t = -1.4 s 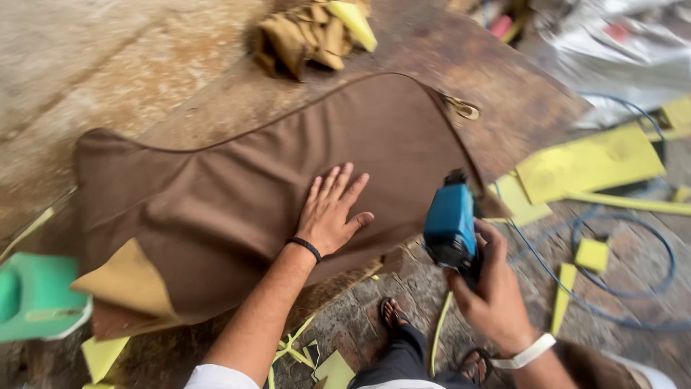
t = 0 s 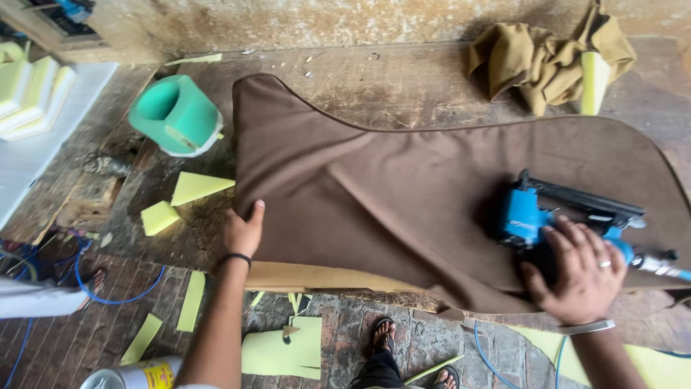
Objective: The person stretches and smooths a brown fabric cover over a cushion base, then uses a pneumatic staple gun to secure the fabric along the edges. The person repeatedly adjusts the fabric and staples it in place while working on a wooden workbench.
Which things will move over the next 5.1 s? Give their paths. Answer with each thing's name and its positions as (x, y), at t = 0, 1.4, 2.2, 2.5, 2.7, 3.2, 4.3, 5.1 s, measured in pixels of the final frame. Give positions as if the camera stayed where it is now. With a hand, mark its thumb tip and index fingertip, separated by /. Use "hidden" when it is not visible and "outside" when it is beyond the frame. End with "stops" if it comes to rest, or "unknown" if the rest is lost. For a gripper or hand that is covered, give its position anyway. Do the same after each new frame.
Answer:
brown fabric-covered cushion base: (453, 200) (462, 236) (363, 209) (335, 176) (341, 179) (329, 192) (285, 204) (293, 208)
blue pneumatic staple gun: (561, 221) (498, 244) (475, 241) (431, 222) (414, 237) (506, 246) (422, 274) (422, 274)
left hand: (260, 207)/(235, 215) (310, 203)/(325, 195) (192, 128)/(221, 126) (102, 128)/(143, 129) (110, 123)/(146, 123) (241, 202)/(210, 193) (188, 348)/(139, 347) (240, 342)/(230, 360)
right hand: (524, 261)/(549, 230) (443, 255)/(471, 222) (433, 258)/(471, 258) (401, 237)/(432, 232) (387, 249)/(409, 250) (484, 259)/(502, 247) (347, 230)/(325, 216) (350, 253)/(324, 214)

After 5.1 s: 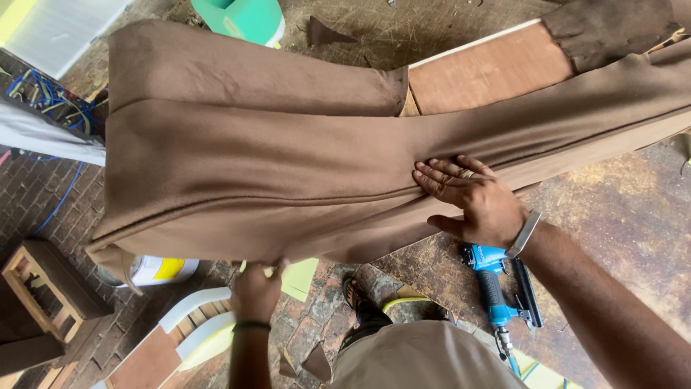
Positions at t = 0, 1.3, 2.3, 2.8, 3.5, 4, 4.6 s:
brown fabric-covered cushion base: (378, 151) (387, 144) (405, 148) (401, 154) (397, 155) (407, 151) (399, 153)
blue pneumatic staple gun: (500, 284) (500, 284) (504, 265) (527, 181) (468, 123) (497, 133) (517, 280)
left hand: (287, 265)/(274, 277) (423, 162)/(413, 116) (429, 175)/(405, 118) (433, 184)/(397, 119) (433, 187)/(389, 121) (435, 188)/(389, 120) (411, 236)/(414, 216)
right hand: (429, 224)/(415, 171) (414, 190)/(402, 204) (475, 278)/(503, 254) (511, 209)/(524, 202) (444, 141)/(463, 148) (478, 165)/(501, 159) (496, 288)/(504, 258)

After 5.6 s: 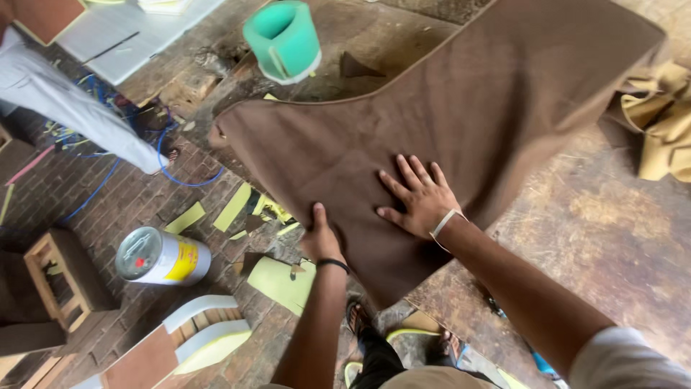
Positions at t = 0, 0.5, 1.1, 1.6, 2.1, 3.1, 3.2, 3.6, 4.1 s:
brown fabric-covered cushion base: (453, 135) (438, 142) (422, 137) (415, 122) (405, 131) (420, 119) (418, 120) (417, 126) (418, 116)
blue pneumatic staple gun: (513, 330) (513, 330) (513, 330) (513, 330) (513, 330) (541, 277) (525, 267) (425, 270) (451, 187)
left hand: (317, 210)/(325, 228) (351, 267)/(353, 231) (341, 250)/(350, 233) (352, 240)/(353, 238) (380, 199)/(390, 178) (386, 241)/(408, 186) (383, 243)/(407, 186) (372, 245)/(406, 191) (373, 232)/(389, 184)
right hand: (379, 217)/(383, 175) (374, 302)/(366, 230) (361, 269)/(377, 235) (381, 259)/(382, 247) (383, 267)/(379, 254) (500, 276)/(542, 260) (495, 270)/(524, 257) (410, 278)/(419, 263) (433, 225)/(473, 178)

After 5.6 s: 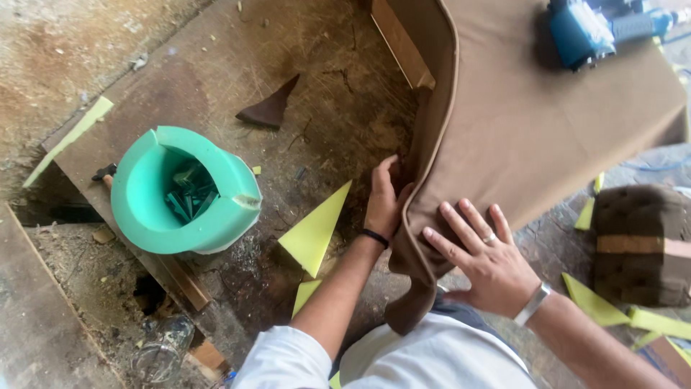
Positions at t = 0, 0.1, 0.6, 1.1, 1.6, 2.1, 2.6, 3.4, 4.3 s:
brown fabric-covered cushion base: (529, 113) (525, 116) (520, 127) (511, 123) (512, 125) (518, 116) (522, 113) (540, 98) (549, 56)
blue pneumatic staple gun: (599, 30) (599, 30) (599, 30) (599, 30) (599, 30) (599, 30) (599, 30) (599, 30) (572, 66)
left hand: (407, 187)/(395, 165) (416, 215)/(405, 180) (406, 253)/(408, 243) (425, 269)/(403, 244) (424, 254)/(413, 252) (420, 254)/(412, 255) (421, 257)/(414, 258) (429, 202)/(435, 181) (441, 236)/(427, 194)
right hand: (446, 295)/(423, 226) (448, 285)/(421, 227) (454, 273)/(427, 233) (436, 262)/(435, 239) (454, 258)/(434, 248) (441, 260)/(439, 248) (440, 260)/(448, 257) (442, 259)/(445, 253) (546, 103)/(563, 56)

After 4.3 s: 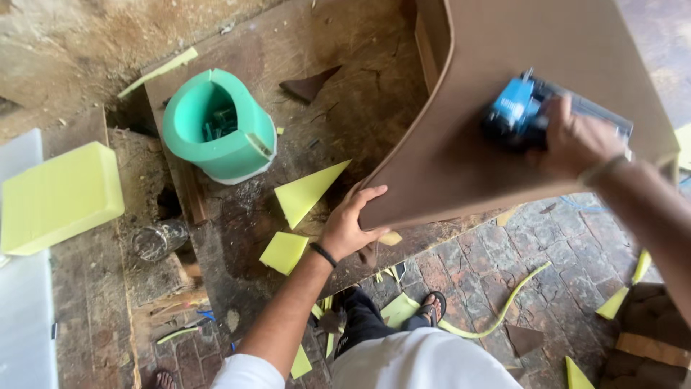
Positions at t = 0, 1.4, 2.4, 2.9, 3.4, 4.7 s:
brown fabric-covered cushion base: (518, 97) (455, 112) (507, 99) (500, 136) (527, 134) (524, 117)
blue pneumatic staple gun: (545, 113) (536, 107) (601, 84) (587, 78) (590, 94) (629, 192)
left hand: (387, 232)/(382, 189) (379, 237)/(365, 176) (414, 107)/(421, 123) (419, 124)/(419, 133) (477, 137)/(479, 95) (477, 197)/(498, 147)
right hand: (529, 147)/(555, 107) (544, 148)/(566, 116) (555, 130)/(574, 79) (558, 126)/(571, 80) (551, 128)/(579, 78) (582, 201)/(599, 212)

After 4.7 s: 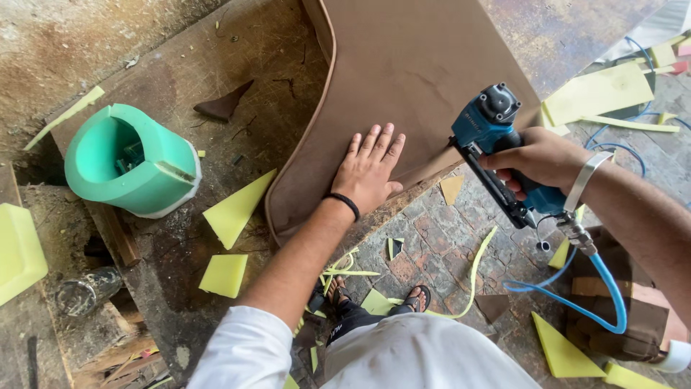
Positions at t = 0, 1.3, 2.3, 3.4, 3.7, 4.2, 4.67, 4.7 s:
brown fabric-covered cushion base: (399, 103) (423, 64) (598, 27) outside stops
blue pneumatic staple gun: (505, 151) (523, 206) (530, 186) (638, 99) (637, 73) (608, 54) (491, 47) (477, 44)
left hand: (398, 185)/(402, 133) (360, 169)/(331, 117) (528, 138)/(522, 128) (612, 118)/(598, 83) (607, 106)/(587, 56) (588, 80)/(561, 64) (407, 121)/(402, 125) (384, 122)/(382, 126)
right hand: (484, 167)/(500, 173) (506, 226)/(515, 231) (529, 204)/(529, 187) (629, 101)/(615, 100) (636, 70)/(612, 72) (599, 50)/(569, 60) (498, 22)/(471, 39) (486, 21)/(460, 39)

